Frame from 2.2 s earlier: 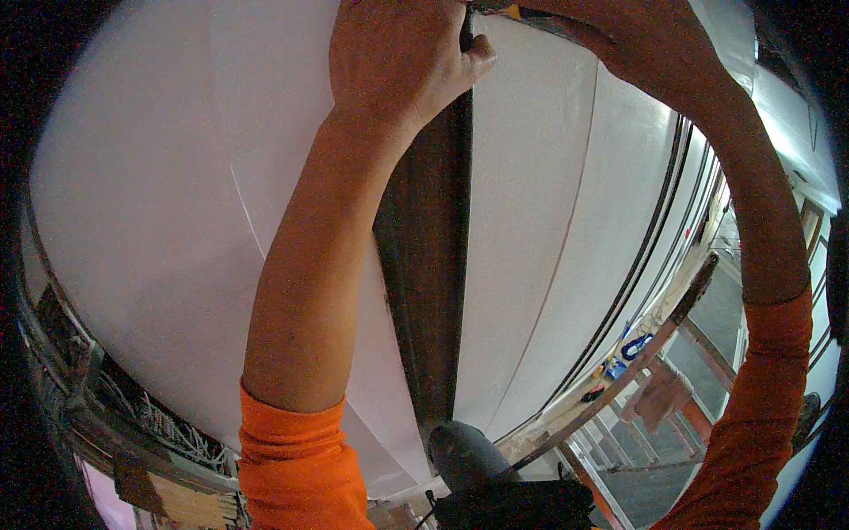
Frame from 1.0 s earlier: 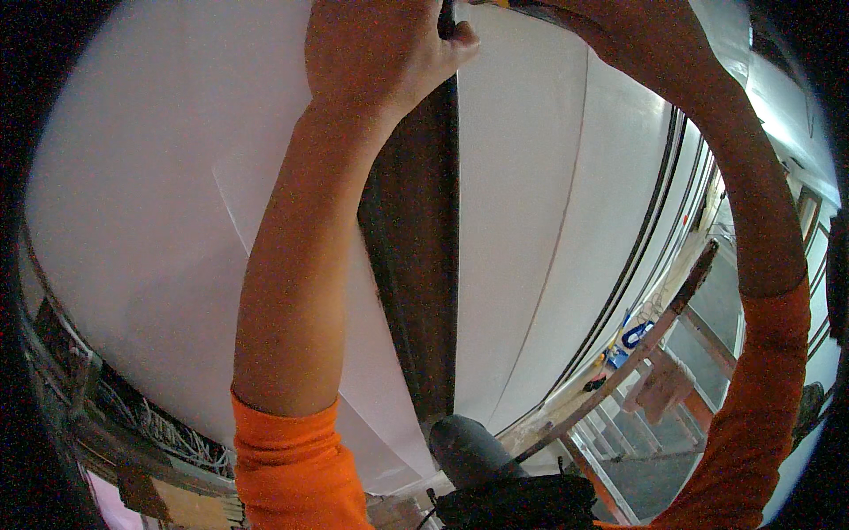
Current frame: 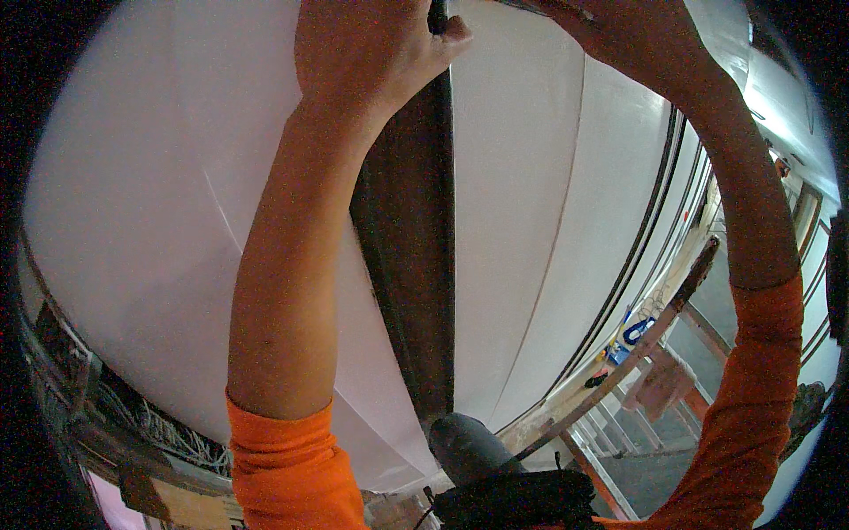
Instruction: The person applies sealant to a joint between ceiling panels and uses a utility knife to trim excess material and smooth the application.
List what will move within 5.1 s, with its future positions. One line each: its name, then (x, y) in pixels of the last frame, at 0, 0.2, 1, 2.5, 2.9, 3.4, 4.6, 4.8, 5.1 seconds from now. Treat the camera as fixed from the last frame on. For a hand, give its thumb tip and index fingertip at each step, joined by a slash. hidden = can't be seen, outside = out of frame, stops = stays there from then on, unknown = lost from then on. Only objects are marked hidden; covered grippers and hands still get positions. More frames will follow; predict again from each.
yellow and black utility knife: (525, 4) (526, 5) (534, 4) outside (510, 1) outside (542, 7) (573, 19) (569, 18)
right hand: (534, 3)/outside (537, 2)/outside (558, 8)/outside (533, 3)/outside (535, 2)/outside (544, 4)/outside (561, 11)/outside (588, 24)/(565, 2) (588, 23)/(570, 3)

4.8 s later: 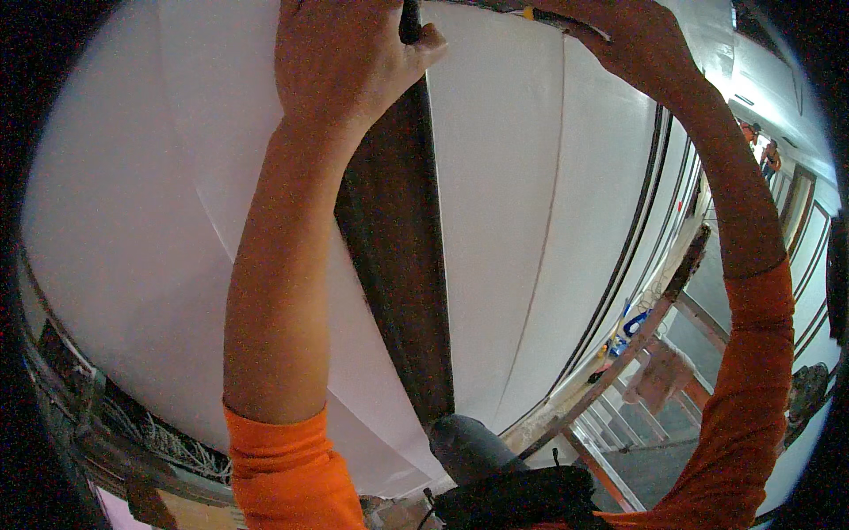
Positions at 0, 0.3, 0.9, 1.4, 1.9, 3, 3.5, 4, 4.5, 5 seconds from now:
yellow and black utility knife: (548, 17) (544, 17) (561, 15) (579, 25) (578, 26) (600, 39) (596, 33) stops
left hand: (420, 29)/outside (413, 30)/outside (410, 29)/outside (407, 27)/outside (400, 28)/outside outside (400, 26)/outside (413, 23)/outside (414, 25)/outside (404, 26)/outside
right hand: (563, 21)/(539, 0) (563, 20)/(544, 2) (579, 24)/(564, 7) (594, 32)/(582, 19) (588, 32)/(581, 18) (609, 42)/(597, 28) stops

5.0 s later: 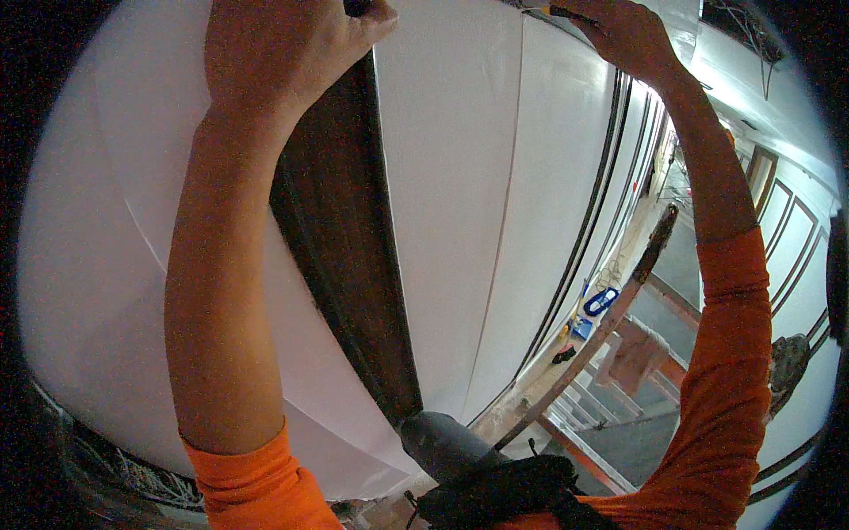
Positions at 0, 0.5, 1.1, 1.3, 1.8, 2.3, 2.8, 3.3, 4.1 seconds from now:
left hand: (356, 3)/outside outside outside outside (361, 3)/outside (358, 1)/outside outside (358, 4)/outside (375, 2)/outside

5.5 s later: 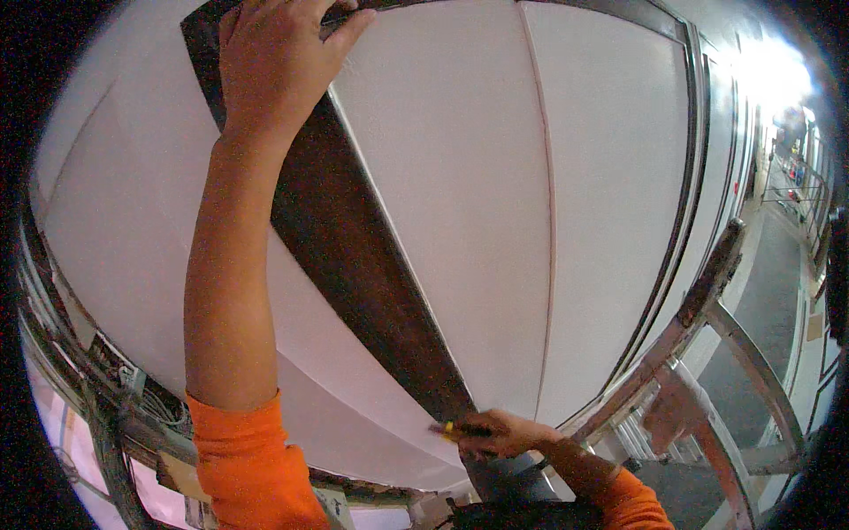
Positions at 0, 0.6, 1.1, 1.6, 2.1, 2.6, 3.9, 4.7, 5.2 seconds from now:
yellow and black utility knife: (463, 431) (449, 471) (447, 479) (456, 474) (454, 471) (436, 430) (412, 454) (442, 466) (444, 469)
white cloth rag: (674, 412) (674, 412) (674, 412) (674, 412) (674, 412) (674, 412) (652, 387) (224, 147) (295, 169)
left hand: (357, 21)/(332, 13) (466, 32)/outside (493, 100)/(479, 28) (406, 111)/(382, 37) (333, 146)/(317, 82) (422, 443)/(410, 435) (641, 435)/(624, 394) (254, 122)/(227, 124) (293, 62)/(318, 26)
right hand: (459, 442)/(447, 435) (450, 475)/(447, 469) (451, 484)/(444, 479) (457, 479)/(454, 475) (454, 479)/(453, 472) (438, 443)/(431, 421) (422, 465)/(417, 456) (445, 476)/(439, 462) (448, 477)/(441, 464)

